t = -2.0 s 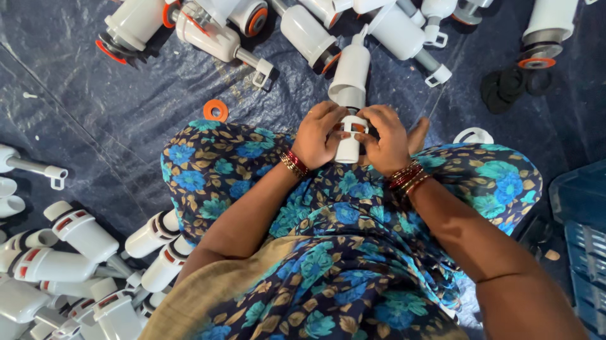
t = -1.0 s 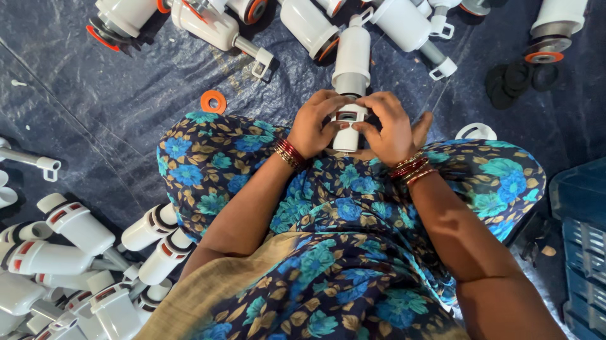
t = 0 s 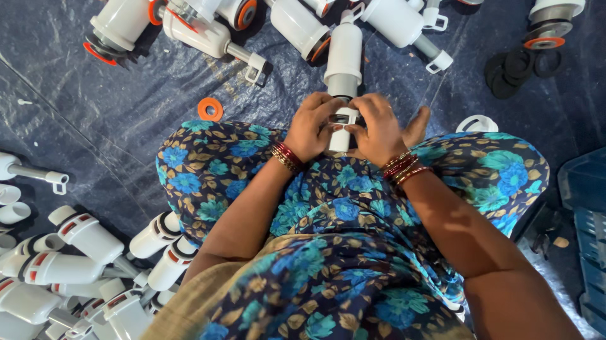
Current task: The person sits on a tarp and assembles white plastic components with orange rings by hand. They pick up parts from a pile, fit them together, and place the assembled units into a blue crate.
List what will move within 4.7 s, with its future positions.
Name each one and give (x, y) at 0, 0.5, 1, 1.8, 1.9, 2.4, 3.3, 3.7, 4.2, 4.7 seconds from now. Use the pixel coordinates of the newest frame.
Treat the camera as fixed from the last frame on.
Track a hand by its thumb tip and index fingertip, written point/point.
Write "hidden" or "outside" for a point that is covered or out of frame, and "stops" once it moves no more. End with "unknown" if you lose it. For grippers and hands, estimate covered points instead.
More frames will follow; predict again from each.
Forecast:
white valve body with grey stem: (344, 55) (343, 63) (339, 71) (339, 72) (337, 71) (339, 71) (346, 79) (343, 73) (349, 70) (348, 69)
white slotted outlet cap: (342, 127) (340, 140) (339, 146) (334, 145) (335, 145) (331, 135) (345, 122) (340, 125) stops
left hand: (332, 124)/(341, 102) (330, 133)/(342, 117) (328, 140)/(340, 126) (326, 140)/(333, 124) (327, 139)/(333, 125) (339, 139)/(327, 117) (332, 122)/(324, 96) (326, 120)/(333, 100) (320, 116)/(332, 92) (323, 115)/(332, 92)
right hand: (353, 127)/(353, 105) (346, 137)/(349, 117) (340, 145)/(346, 126) (337, 143)/(341, 122) (335, 142)/(339, 122) (337, 133)/(346, 120) (370, 114)/(359, 102) (356, 117)/(357, 97) stops

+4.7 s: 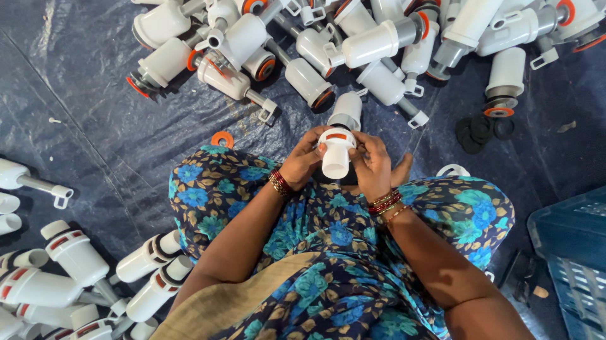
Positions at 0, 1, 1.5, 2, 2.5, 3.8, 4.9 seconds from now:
white slotted outlet cap: (336, 152) (334, 161) (335, 171) (334, 161) (336, 162) (337, 169) (327, 172)
left hand: (325, 145)/(332, 129) (330, 155)/(328, 138) (328, 162)/(333, 146) (328, 153)/(327, 138) (332, 156)/(332, 137) (325, 161)/(335, 144) (325, 164)/(329, 149)
right hand: (350, 151)/(353, 134) (342, 158)/(347, 140) (336, 164)/(344, 148) (344, 159)/(349, 141) (339, 158)/(345, 139) (334, 161)/(343, 146) (328, 169)/(335, 152)

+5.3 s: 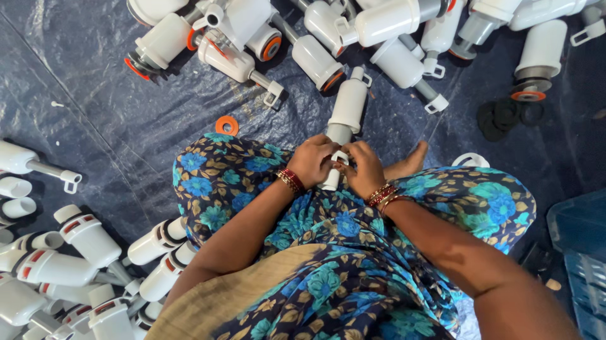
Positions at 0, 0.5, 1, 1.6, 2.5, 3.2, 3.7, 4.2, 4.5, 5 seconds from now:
white valve body with grey stem: (348, 106) (352, 99) (354, 104) (366, 112) (352, 123) (355, 131) (357, 128) (360, 138) (358, 153) (361, 148)
white slotted outlet cap: (334, 171) (339, 151) (338, 146) (287, 92) (304, 100) (314, 114) (318, 107) (333, 111) (334, 125) (343, 119)
left hand: (330, 161)/(338, 147) (343, 173)/(336, 126) (339, 163)/(337, 121) (269, 84)/(311, 81) (315, 92)/(319, 78) (335, 112)/(330, 88) (337, 110)/(330, 84) (349, 130)/(344, 98) (353, 136)/(352, 108) (365, 128)/(357, 101)
right hand: (335, 165)/(344, 149) (349, 146)/(353, 132) (351, 144)/(357, 129) (374, 143)/(381, 91) (355, 146)/(357, 91) (344, 155)/(359, 100) (345, 151)/(362, 98) (344, 159)/(356, 108) (341, 175)/(343, 118) (342, 168)/(350, 115)

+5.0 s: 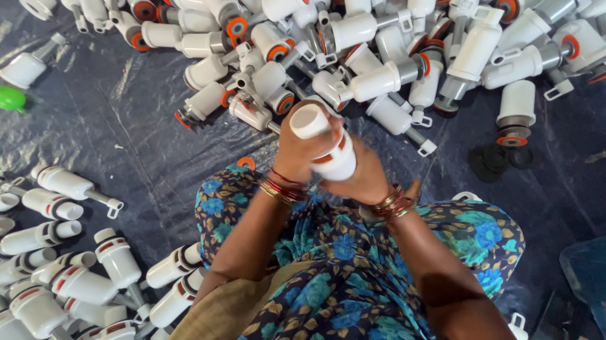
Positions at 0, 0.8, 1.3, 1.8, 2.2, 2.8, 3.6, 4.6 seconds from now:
white valve body with grey stem: (337, 161) (335, 164) (331, 157) (329, 185) (331, 159) (331, 163) (355, 190) (359, 159)
white slotted outlet cap: (315, 130) (315, 133) (304, 139) (301, 166) (306, 142) (301, 145) (336, 184) (351, 157)
black rubber washer: (521, 158) (521, 158) (521, 158) (521, 158) (521, 158) (521, 158) (521, 158) (494, 172)
left hand: (331, 136)/(326, 118) (332, 135)/(325, 123) (315, 133)/(308, 120) (322, 172)/(310, 154) (318, 140)/(307, 125) (318, 140)/(305, 127) (359, 193)/(350, 169) (367, 169)/(357, 143)
right hand: (327, 183)/(332, 140) (321, 184)/(331, 139) (320, 175)/(341, 134) (307, 204)/(324, 156) (316, 176)/(337, 137) (310, 178)/(341, 133) (350, 217)/(349, 167) (491, 170)/(488, 157)

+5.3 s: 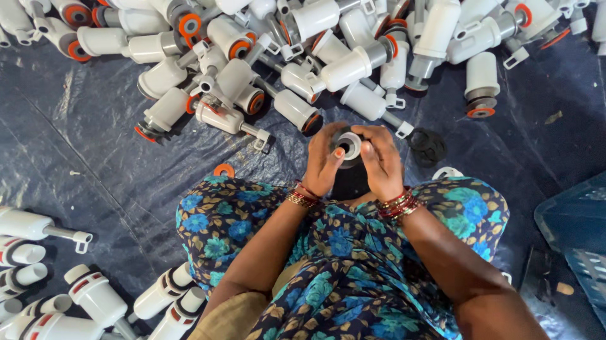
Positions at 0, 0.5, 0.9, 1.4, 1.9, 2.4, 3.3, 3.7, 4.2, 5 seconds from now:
white valve body with grey stem: (348, 153) (347, 146) (345, 144) (294, 160) hidden hidden hidden hidden hidden hidden
white slotted outlet cap: (347, 146) (348, 138) (346, 137) (267, 169) hidden hidden hidden hidden hidden hidden
black rubber washer: (347, 161) (347, 152) (345, 152) (286, 173) hidden hidden hidden hidden hidden hidden
white valve body with grey stem: (364, 101) (364, 101) (364, 101) (364, 101) (366, 102) (366, 102) (319, 158) (303, 158) (314, 150) (323, 153)
left hand: (340, 151)/(340, 126) (335, 147)/(339, 123) (337, 151)/(331, 122) (294, 168)/(270, 150) unknown
right hand: (362, 142)/(357, 130) (353, 151)/(353, 122) (345, 156)/(351, 123) (345, 170)/(362, 122) (379, 123)/(396, 99) (401, 124)/(407, 111) (381, 147)/(382, 124) (588, 211)/outside outside outside

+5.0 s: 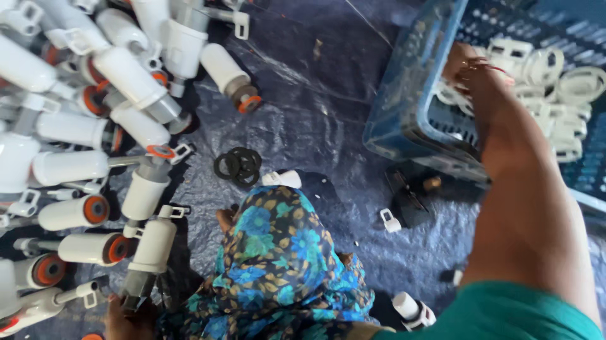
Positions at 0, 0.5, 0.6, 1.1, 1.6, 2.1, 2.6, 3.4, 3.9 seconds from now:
white valve body with grey stem: (153, 247) (148, 248) (144, 251) (135, 263) (144, 256) (151, 252) (156, 249) (147, 261) (148, 260)
bunch of white slotted caps: (456, 87) (349, 117) (322, 124) (253, 139) (263, 143) stops
bunch of white slotted caps: hidden hidden hidden hidden hidden (486, 111) (486, 111) (263, 144) (262, 142)
left hand: (111, 286)/(130, 278) (113, 297)/(118, 290) (118, 299)/(113, 292) (104, 305)/(103, 297) (119, 302)/(116, 293) (130, 298)/(129, 288) (129, 298)/(128, 291) (118, 308)/(119, 298) (117, 303)/(120, 294)

